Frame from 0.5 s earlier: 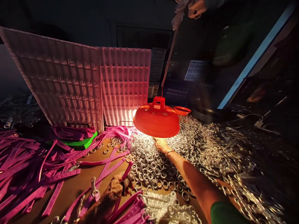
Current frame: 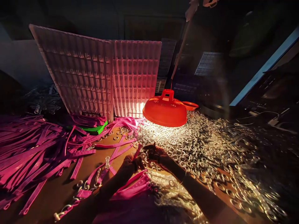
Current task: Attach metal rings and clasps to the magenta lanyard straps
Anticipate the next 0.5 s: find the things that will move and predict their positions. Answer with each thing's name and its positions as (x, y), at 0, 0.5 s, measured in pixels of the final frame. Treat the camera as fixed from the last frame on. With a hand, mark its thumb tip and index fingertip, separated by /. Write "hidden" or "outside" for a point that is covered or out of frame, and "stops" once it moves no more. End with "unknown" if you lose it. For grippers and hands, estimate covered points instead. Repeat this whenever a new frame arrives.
metal ring with clasp: (146, 148) (142, 156)
right hand: (149, 156)/(145, 149) (143, 155)/(144, 155)

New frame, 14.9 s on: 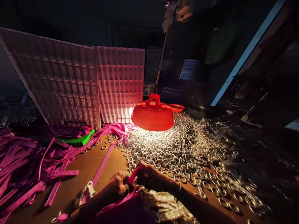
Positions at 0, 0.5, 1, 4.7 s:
magenta lanyard strap: (134, 175) (125, 159) (123, 158) hidden
left hand: (132, 186)/(127, 186) (126, 163)/(129, 163) (128, 161)/(131, 162) (140, 157)/(134, 164)
right hand: (138, 169)/(139, 172) (149, 141)/(146, 141) (149, 140)/(145, 144) (139, 154)/(140, 159)

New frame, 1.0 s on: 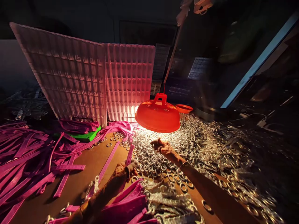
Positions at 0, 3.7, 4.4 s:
left hand: (135, 161)/(137, 162) (146, 157)/(141, 164) outside
right hand: (156, 141)/(151, 144) (146, 154)/(146, 159) outside

